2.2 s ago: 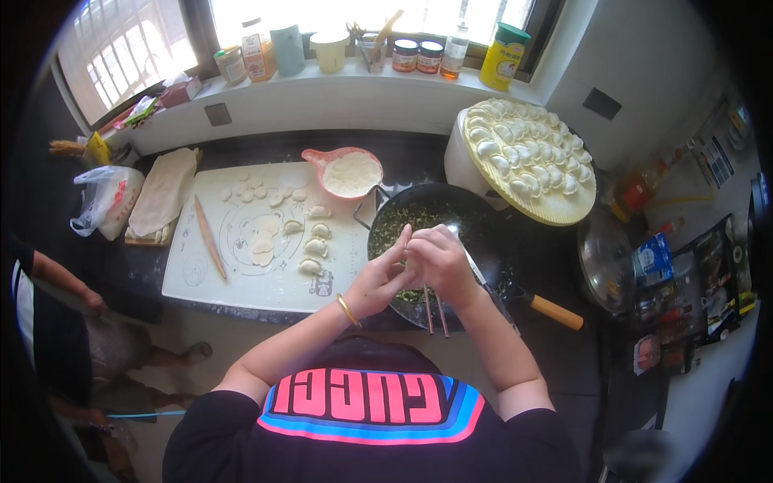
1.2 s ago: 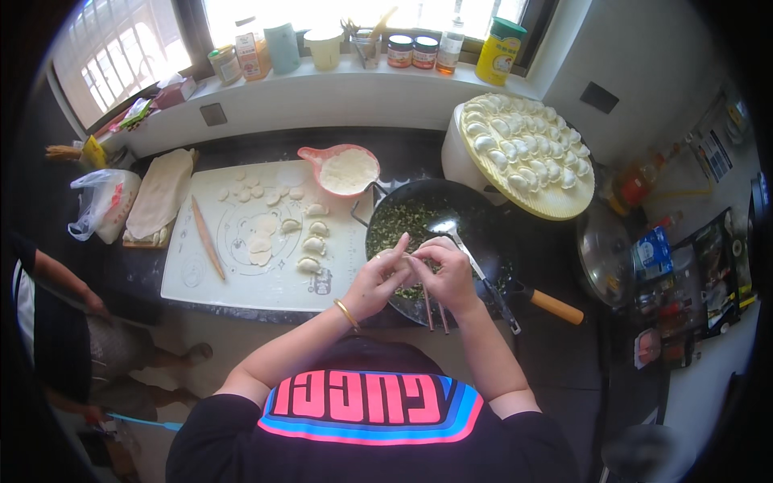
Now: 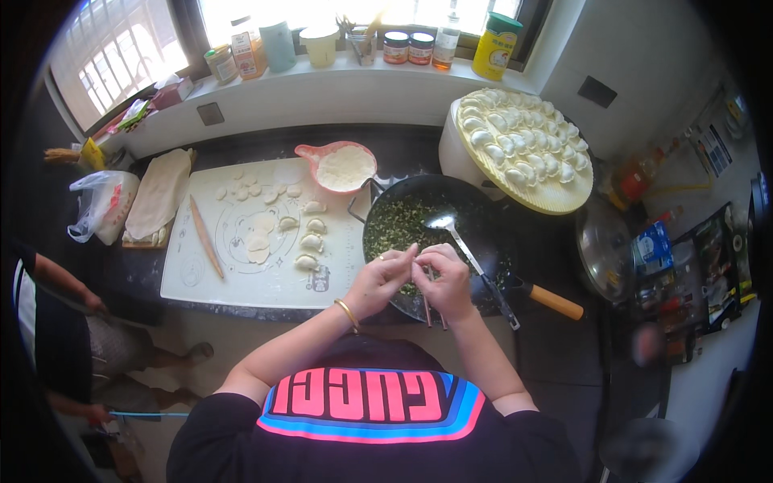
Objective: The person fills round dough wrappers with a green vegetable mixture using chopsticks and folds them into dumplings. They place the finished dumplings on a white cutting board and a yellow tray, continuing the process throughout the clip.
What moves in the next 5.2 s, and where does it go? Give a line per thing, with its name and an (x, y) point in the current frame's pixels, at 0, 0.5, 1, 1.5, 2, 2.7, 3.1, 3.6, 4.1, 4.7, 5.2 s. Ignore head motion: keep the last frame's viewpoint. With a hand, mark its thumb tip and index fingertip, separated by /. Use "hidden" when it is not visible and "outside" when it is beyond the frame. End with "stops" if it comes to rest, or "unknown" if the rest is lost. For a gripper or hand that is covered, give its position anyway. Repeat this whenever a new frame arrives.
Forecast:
folded dumpling: (404, 264) (401, 267) (398, 270) (312, 273) (245, 226) (290, 206) stops
dough wrapper / dumpling: (263, 222) (263, 222) (263, 222) (263, 222) (263, 222) (266, 223) (268, 224) (258, 226) (329, 237) (380, 250) (361, 235)
pair of brown chopsticks: (432, 310) (432, 310) (432, 310) (432, 310) (432, 310) (432, 310) (432, 310) (432, 310) (432, 303) (430, 295) (453, 263)
left hand: (410, 277)/(415, 246) (413, 281)/(420, 253) (400, 278)/(407, 253) (336, 279)/(341, 264) (257, 237)/(259, 224) (300, 215)/(304, 207) (271, 233)/(271, 219) (264, 228)/(269, 226) (337, 233)/(350, 238) (368, 230)/(382, 232) (344, 216)/(367, 221)
right hand: (417, 264)/(420, 261) (418, 264)/(420, 262) (411, 264)/(413, 263) (346, 271)/(349, 270) (352, 282)/(359, 262) (340, 273)/(347, 257) (270, 272)/(281, 247) (282, 228)/(284, 228) (351, 223)/(351, 225) (435, 293)/(425, 289) (454, 268)/(453, 264)

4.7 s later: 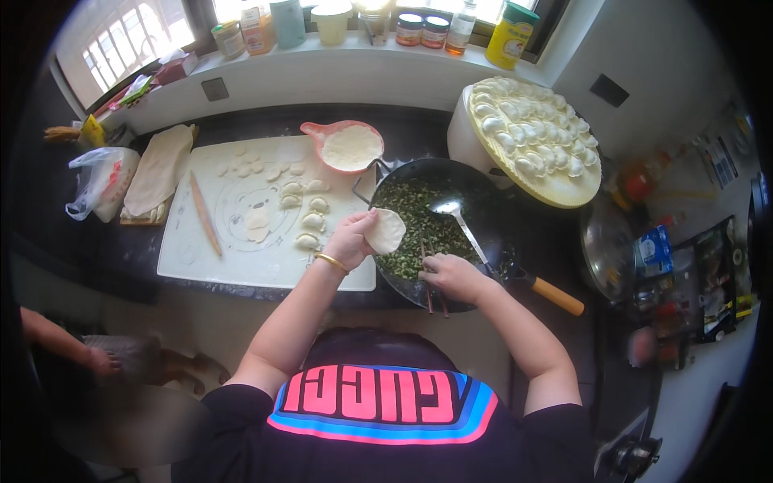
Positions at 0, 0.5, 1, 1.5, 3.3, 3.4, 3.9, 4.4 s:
dough wrapper / dumpling: (384, 231) (366, 214) (358, 210) (358, 229) (375, 207) (365, 206) (354, 214) (395, 217)
pair of brown chopsticks: (432, 280) (458, 248) (458, 260) (439, 249) (477, 258) (462, 260) (441, 251) (450, 245)
left hand: (372, 210)/(387, 213) (349, 195)/(372, 201) (343, 189)/(371, 196) (337, 211)/(364, 216) (352, 181)/(384, 194) (341, 181)/(372, 191) (331, 189)/(361, 198) (379, 186)/(409, 201)
right hand: (437, 279)/(427, 274) (458, 254)/(457, 250) (463, 253)/(461, 253) (460, 244)/(455, 249) (483, 250)/(478, 248) (468, 254)/(465, 253) (466, 252)/(460, 256) (480, 260)/(475, 261)

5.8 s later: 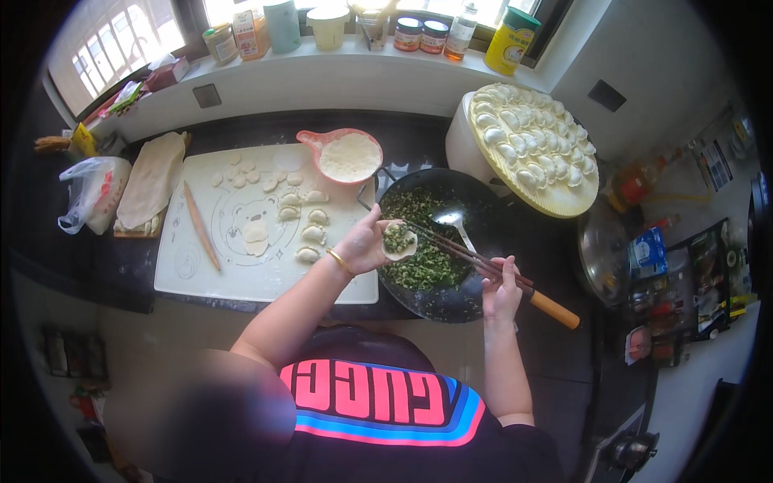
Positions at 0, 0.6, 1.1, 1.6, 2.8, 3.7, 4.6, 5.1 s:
dough wrapper / dumpling: (399, 239) (401, 244) (400, 248) (402, 249) (405, 255) (416, 260) (404, 262) (359, 241)
pair of brown chopsticks: (469, 255) (467, 258) (469, 260) (467, 260) (469, 261) (486, 265) (468, 261) (448, 256)
left hand: (375, 203)/(410, 222) (381, 207)/(414, 229) (381, 209)/(413, 231) (382, 208)/(416, 233) (388, 217)/(419, 239) (399, 225)/(426, 243) (384, 226)/(416, 247) (346, 208)/(374, 231)
right hand: (512, 259)/(496, 261) (510, 256)/(495, 259) (511, 253)/(496, 257) (511, 251)/(496, 255) (511, 248)/(495, 255) (523, 252)/(510, 259) (505, 247)/(491, 254) (493, 254)/(481, 256)

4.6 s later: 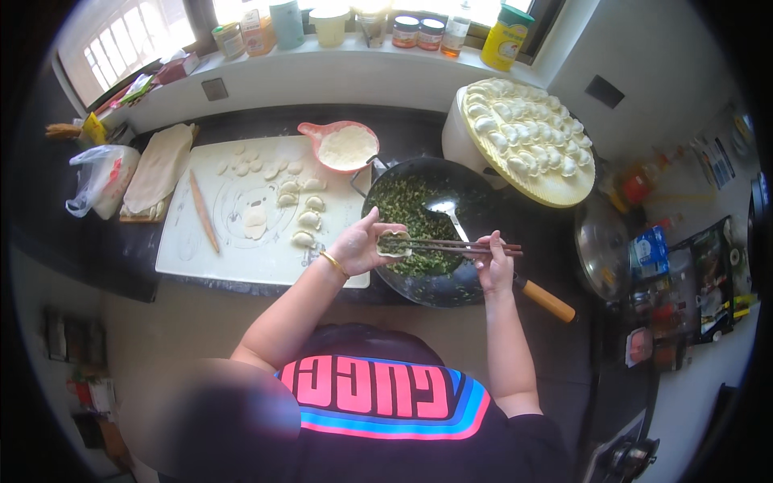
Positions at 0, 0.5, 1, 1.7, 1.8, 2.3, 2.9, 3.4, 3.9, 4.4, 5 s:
dough wrapper / dumpling: (394, 244) (351, 224) (285, 215) (238, 224) (236, 223) (244, 222) (248, 211) (249, 209) (250, 206) (256, 207) (264, 204)
pair of brown chopsticks: (459, 246) (436, 238) (373, 263) stops
left hand: (375, 208)/(406, 229) (340, 191)/(366, 214) (270, 182)/(299, 201) (239, 237)/(255, 214) (240, 234)/(254, 214) (252, 233)/(260, 215) (249, 218)/(255, 204) (248, 216)/(252, 201) (254, 216)/(258, 200) (260, 216)/(265, 200) (264, 215)/(269, 193)
right hand: (496, 233)/(483, 241) (483, 238)/(471, 240) (389, 271)/(378, 241) (248, 230)/(247, 223) (245, 226)/(245, 221) (250, 222)/(248, 219) (272, 215)/(271, 200) (265, 214)/(267, 209) (256, 217)/(259, 205) (268, 210)/(269, 204) (276, 199)/(277, 191)

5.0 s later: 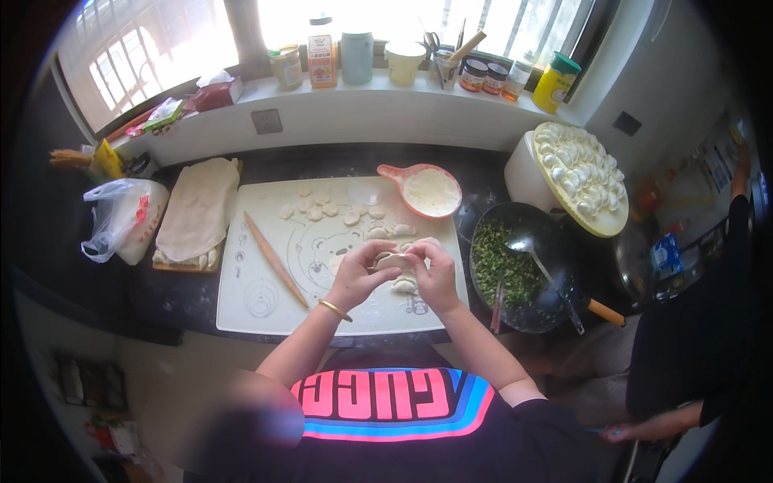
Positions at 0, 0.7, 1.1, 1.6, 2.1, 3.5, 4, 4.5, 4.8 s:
left hand: (397, 273)/(395, 249) (399, 264)/(396, 238) (394, 265)/(393, 232) (392, 264)/(390, 232) (391, 266)/(392, 238) (391, 273)/(374, 226) (393, 277)/(380, 234) (390, 274)/(379, 235) (394, 278)/(384, 238)
right hand: (408, 256)/(407, 247) (405, 250)/(405, 240) (399, 247)/(400, 243) (394, 247)/(396, 238) (395, 258)/(394, 238) (388, 258)/(382, 248) (386, 261)/(388, 255) stops

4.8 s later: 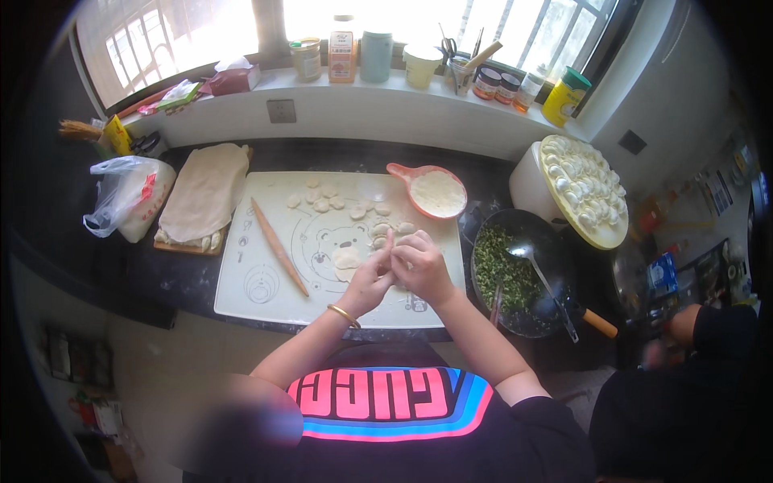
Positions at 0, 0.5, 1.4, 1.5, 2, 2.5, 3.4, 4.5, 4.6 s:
dough wrapper / dumpling: (392, 263) (392, 261) (400, 261) (399, 261) (398, 263) (385, 285) (381, 262) hidden hidden
round dough wrapper: (345, 258) (345, 258) (345, 258) (345, 258) (345, 258) (345, 258) (348, 260) (412, 278) (415, 278)
left hand: (398, 272)/(391, 233) (393, 270)/(387, 233) (400, 271)/(402, 239) (401, 273)/(403, 242) (399, 272)/(402, 247) (380, 257)/(398, 270) (350, 260)/(341, 246) (411, 270)/(413, 268) (415, 269)/(416, 267)
right hand: (393, 257)/(395, 254) (401, 258)/(406, 254) (404, 259)/(406, 254) (402, 256)/(404, 253) (410, 261)/(413, 261) (413, 272)/(416, 277) (422, 302)/(429, 282) (423, 269)/(424, 267) (426, 268)/(426, 266)

